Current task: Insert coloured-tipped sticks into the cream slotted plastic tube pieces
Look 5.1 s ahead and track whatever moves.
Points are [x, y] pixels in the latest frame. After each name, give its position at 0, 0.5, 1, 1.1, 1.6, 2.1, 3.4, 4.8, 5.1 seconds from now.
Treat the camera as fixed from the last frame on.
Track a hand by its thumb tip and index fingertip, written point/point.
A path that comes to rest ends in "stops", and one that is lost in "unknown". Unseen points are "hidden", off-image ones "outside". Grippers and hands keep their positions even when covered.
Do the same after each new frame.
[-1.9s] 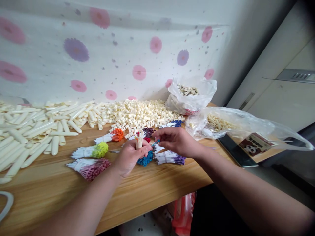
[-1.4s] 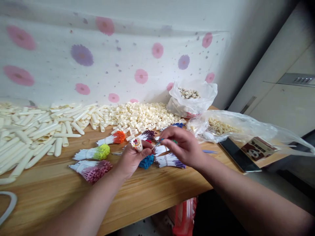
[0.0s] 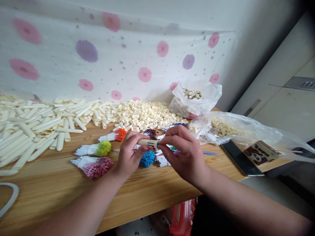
cream slotted plastic tube: [149, 143] [147, 141] [151, 140] [148, 136] [177, 142] [187, 144] [167, 145] [178, 142] [177, 140]
purple-tipped stick: hidden hidden hidden hidden hidden [191, 153] [221, 151] hidden hidden
left hand: [147, 147]/[150, 140] [148, 143]/[145, 138] [150, 143]/[146, 141] [149, 142]/[146, 142] [188, 150]/[178, 155] [192, 151]/[186, 153] [174, 140]/[174, 142] [180, 144]/[176, 139] [178, 143]/[173, 138]
right hand: [161, 143]/[159, 146] [161, 141]/[158, 143] [173, 136]/[168, 138] [177, 142]/[174, 144] [179, 151]/[179, 153] [201, 148]/[200, 152] [237, 166]/[244, 170] [198, 142]/[197, 146] [194, 141]/[193, 143]

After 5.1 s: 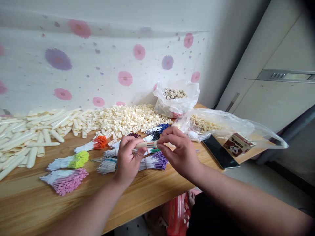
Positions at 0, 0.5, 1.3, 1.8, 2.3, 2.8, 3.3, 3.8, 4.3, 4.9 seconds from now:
cream slotted plastic tube: [147, 145] [144, 143] [147, 138] [147, 138] [138, 143] [139, 145] [136, 148] [132, 148] [139, 154] [146, 150]
green-tipped stick: hidden hidden hidden hidden [154, 148] [150, 151] [148, 152] [150, 149] [154, 166] [152, 149]
left hand: [146, 148]/[145, 143] [145, 145]/[143, 141] [142, 141]/[146, 149] [146, 144]/[144, 149] [150, 144]/[145, 148] [153, 150]/[151, 155] [152, 149]/[149, 152] [149, 146]/[148, 152] [148, 149]/[148, 153] [152, 151]/[148, 150]
right hand: [159, 145]/[157, 147] [158, 144]/[153, 146] [159, 146]/[158, 146] [160, 144]/[161, 145] [165, 140]/[165, 145] [162, 141]/[156, 142] [154, 148]/[151, 148] [163, 145]/[162, 146] [168, 180]/[162, 180] [157, 151]/[155, 152]

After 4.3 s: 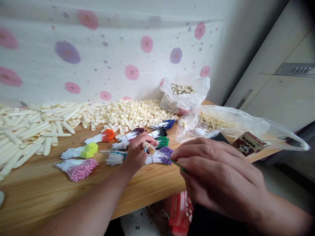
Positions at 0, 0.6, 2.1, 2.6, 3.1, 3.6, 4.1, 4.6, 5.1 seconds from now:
cream slotted plastic tube: [147, 147] [153, 144] [150, 132] [146, 127] [153, 131] [150, 132] [154, 136] [153, 139] [147, 142]
green-tipped stick: [167, 158] [163, 143] hidden hidden hidden hidden hidden hidden hidden
black-tipped stick: hidden hidden hidden hidden hidden [169, 136] [164, 140] [160, 143] [175, 133]
left hand: [156, 142]/[156, 147] [159, 144]/[155, 144] [148, 136]/[148, 137] [151, 132]/[152, 134] [155, 136]/[155, 137] [155, 137]/[154, 138] [163, 145]/[160, 149] [164, 147]/[160, 151] [155, 140]/[155, 142]
right hand: [182, 173]/[177, 173] [167, 144]/[166, 145] [176, 126]/[172, 124] [164, 132]/[162, 130] [166, 131]/[164, 132] [178, 131]/[178, 134] [171, 140]/[165, 137] [166, 145]/[162, 141] [196, 134]/[193, 133]

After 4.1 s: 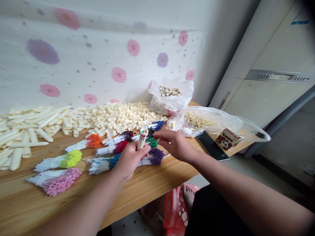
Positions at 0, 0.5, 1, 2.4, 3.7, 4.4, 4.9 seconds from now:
cream slotted plastic tube: [142, 138] [141, 142] [135, 145] [144, 145] [133, 130] stops
black-tipped stick: [152, 142] [148, 145] [158, 135] [153, 146] hidden hidden hidden
left hand: [151, 147]/[148, 151] [152, 149]/[148, 153] [143, 142]/[143, 144] [142, 148]/[146, 141] [130, 135]/[132, 136] stops
right hand: [159, 142]/[152, 138] [153, 147]/[150, 143] [177, 134]/[173, 133] [156, 147]/[154, 151] [161, 124]/[159, 125] [157, 126]/[160, 126] [155, 128]/[156, 126]

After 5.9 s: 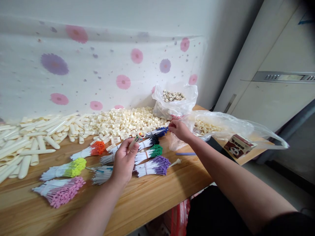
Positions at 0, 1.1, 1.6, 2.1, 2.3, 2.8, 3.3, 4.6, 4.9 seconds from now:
cream slotted plastic tube: [138, 138] [136, 154] [139, 155] [142, 159] [142, 156] [146, 152] [145, 148] [144, 143] [150, 147]
dark-blue-tipped stick: [161, 130] [153, 156] [158, 173] [146, 170] [145, 163] hidden hidden hidden hidden
left hand: [138, 142]/[138, 143] [155, 157]/[155, 161] [145, 150]/[146, 153] [146, 153]/[148, 157] [147, 153]/[146, 153] [143, 157]/[146, 148] [145, 152]/[141, 146] [141, 149]/[142, 154] [147, 153]/[147, 155]
right hand: [169, 129]/[169, 129] [159, 153]/[160, 156] [179, 183]/[170, 193] [158, 181]/[149, 187] [153, 167]/[146, 168] [158, 154]/[157, 158] [159, 152]/[152, 155] [183, 151]/[179, 150] [183, 161]/[179, 160]

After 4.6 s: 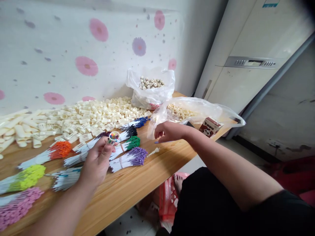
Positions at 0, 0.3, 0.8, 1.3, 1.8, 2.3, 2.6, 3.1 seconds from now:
cream slotted plastic tube: [112, 139] [119, 142] [117, 154] [115, 156] [116, 156] [125, 150] [128, 148] [140, 195]
cream plunger cap with stem: [154, 151] [155, 150] [127, 162] [116, 164] [118, 161] [126, 145] [132, 137] [140, 152]
left hand: [107, 146]/[112, 151] [113, 149]/[117, 150] [116, 158]/[124, 154] [116, 160]/[122, 158] [114, 163]/[122, 158] [122, 154]/[124, 162] [126, 155]/[133, 159] [140, 205]/[155, 203]
right hand: [160, 140]/[155, 140] [159, 150]/[155, 150] [126, 182]/[128, 163] [112, 183]/[118, 164] [114, 176]/[123, 162] [127, 143]/[132, 148] [129, 147]/[122, 137] [145, 185]/[127, 136]

